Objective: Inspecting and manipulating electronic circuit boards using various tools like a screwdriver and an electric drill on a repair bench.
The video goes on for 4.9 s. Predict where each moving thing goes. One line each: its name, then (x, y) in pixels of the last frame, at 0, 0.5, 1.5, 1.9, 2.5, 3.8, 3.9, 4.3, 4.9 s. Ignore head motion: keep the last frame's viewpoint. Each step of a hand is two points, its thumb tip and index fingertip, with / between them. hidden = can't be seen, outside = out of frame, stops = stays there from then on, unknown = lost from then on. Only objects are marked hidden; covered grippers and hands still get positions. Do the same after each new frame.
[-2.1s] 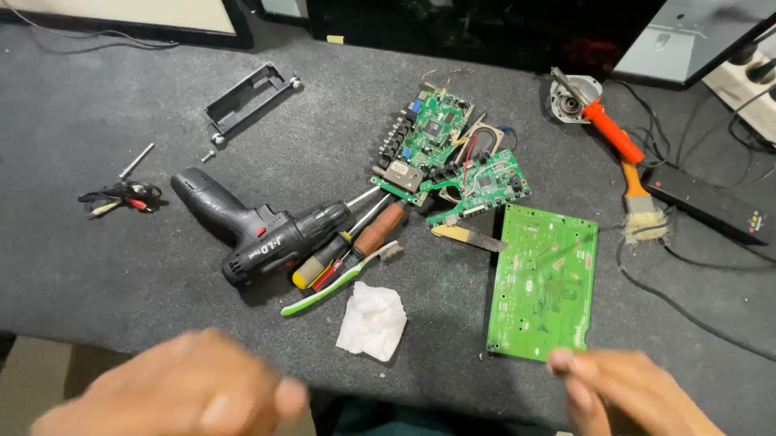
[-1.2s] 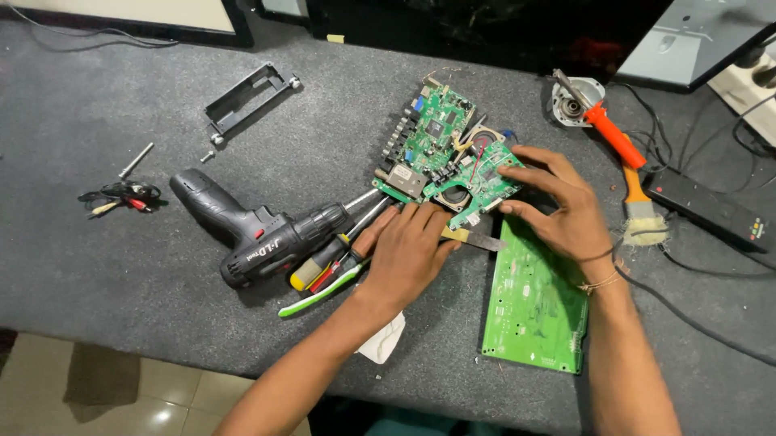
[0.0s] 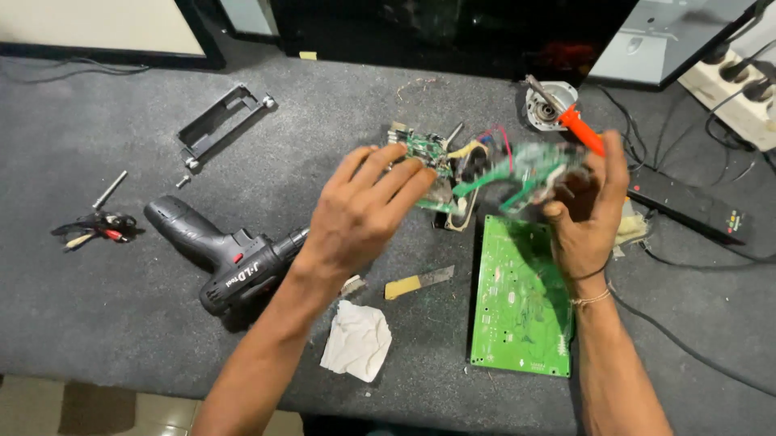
long dark green circuit board with connectors: (420, 167) (409, 197) (409, 203) (412, 203) (410, 205) (401, 172) (404, 169) (396, 175) (426, 184)
small notched green circuit board: (533, 172) (460, 129) stops
oblong silver speaker: (467, 188) (467, 188) (467, 188) (467, 188) (463, 190) (473, 193) (475, 193) (510, 179) (527, 188)
left hand: (421, 183)/(426, 176) (397, 157)/(392, 154) (391, 152)/(390, 136) (397, 153)/(396, 134) (387, 153)/(387, 140) (364, 130)/(357, 137) (363, 130)/(358, 138) (354, 131)/(359, 136) (395, 140)/(402, 141)
right hand: (549, 200)/(613, 133) (510, 210)/(511, 198) (505, 215)/(510, 216) (507, 206)/(514, 215) (459, 200)/(457, 186) (468, 245)/(457, 189) (465, 241)/(463, 189) (518, 203)/(527, 175) (562, 181)/(576, 162)

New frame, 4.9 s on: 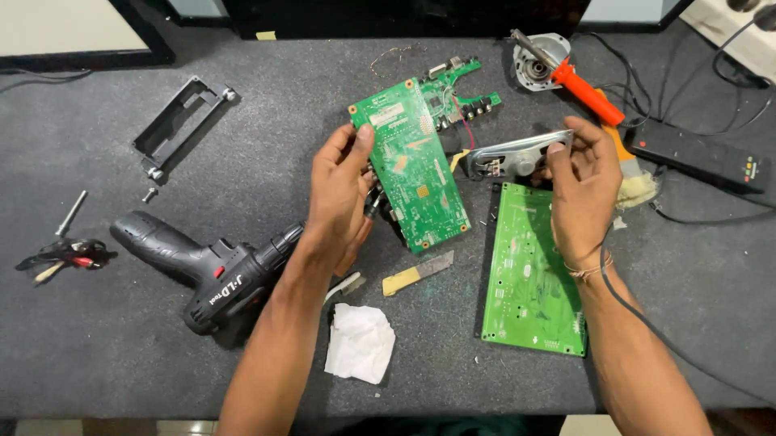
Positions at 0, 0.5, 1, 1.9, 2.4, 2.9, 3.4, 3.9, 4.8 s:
long dark green circuit board with connectors: (409, 166) (412, 176) (410, 179) (409, 182) (411, 186) (418, 182) (429, 186) (458, 163) (453, 184)
oblong silver speaker: (519, 157) (520, 158) (512, 159) (506, 156) (502, 155) (514, 160) stops
blade with yellow taped handle: (417, 272) (417, 272) (417, 272) (417, 272) (417, 272) (417, 272) (417, 272) (417, 272) (415, 227)
left hand: (368, 121)/(377, 122) (373, 132)/(379, 132) (372, 134)/(379, 138) (375, 137)/(371, 133) (380, 147)/(360, 127) (386, 149)/(366, 116) (395, 154)/(386, 111) (418, 203)/(392, 154) (400, 235)/(406, 229)
right hand: (557, 145)/(570, 122) (563, 139)/(571, 125) (506, 173)/(530, 135) (508, 163)/(527, 148) (496, 171)/(507, 154) (415, 232)/(453, 163) (435, 229)/(457, 165) (456, 236)/(493, 133) (484, 208)/(513, 135)

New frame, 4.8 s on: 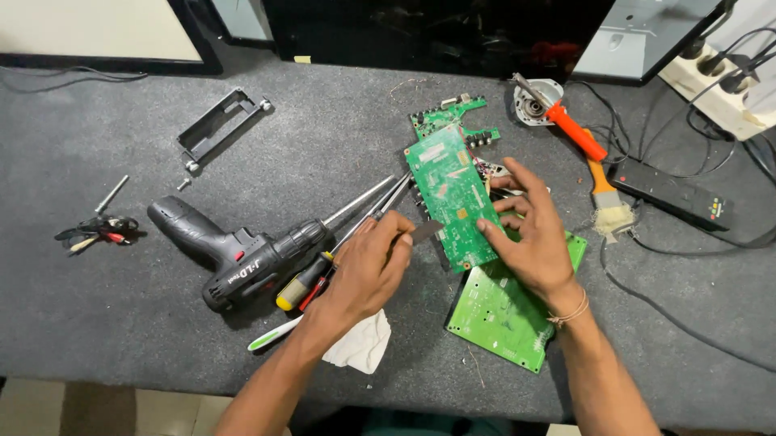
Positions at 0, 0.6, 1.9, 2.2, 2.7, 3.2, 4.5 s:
blade with yellow taped handle: (418, 234) (438, 224) hidden hidden hidden hidden hidden
left hand: (405, 237)/(410, 233) (434, 230)/(436, 226) (454, 235)/(437, 245) stops
right hand: (480, 223)/(509, 162) (491, 217)/(489, 172) (478, 245)/(468, 175) (479, 246)/(470, 174) (478, 244)/(469, 176) (478, 244)/(472, 175) (470, 242)/(467, 176)

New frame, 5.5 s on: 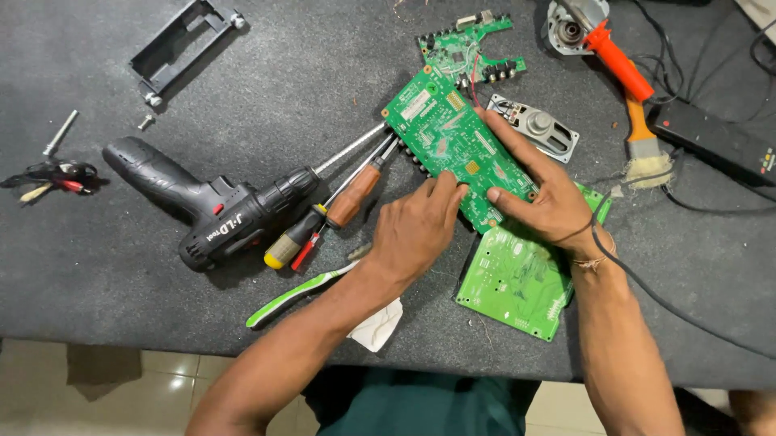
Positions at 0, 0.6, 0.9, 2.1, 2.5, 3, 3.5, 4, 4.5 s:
left hand: (467, 190)/(445, 201) (443, 180)/(441, 178) (440, 194)/(458, 179) (444, 205)/(467, 189) (442, 207)/(464, 191) (443, 205)/(468, 189) (445, 203)/(464, 188) (451, 204)/(467, 190) (457, 204)/(469, 194)
right hand: (487, 194)/(489, 115) (487, 194)/(489, 115) (487, 193)/(489, 115) (486, 185)/(487, 116) (487, 185)/(487, 115) (489, 181)/(490, 113) stops

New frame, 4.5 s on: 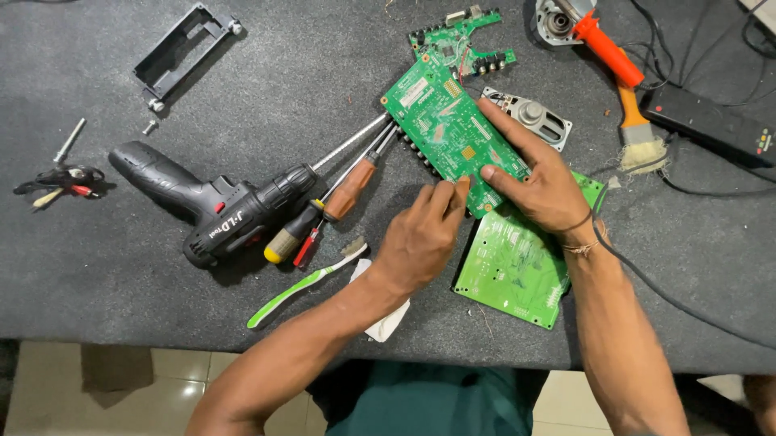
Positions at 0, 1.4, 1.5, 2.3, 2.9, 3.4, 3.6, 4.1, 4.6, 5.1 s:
left hand: (452, 197)/(464, 188) (450, 176)/(434, 187) (456, 177)/(436, 188) (465, 173)/(440, 189) (465, 173)/(445, 190) (466, 175)/(447, 187) (466, 176)/(447, 187) (465, 178)/(447, 186) (470, 181)/(451, 189) (464, 171)/(446, 179)

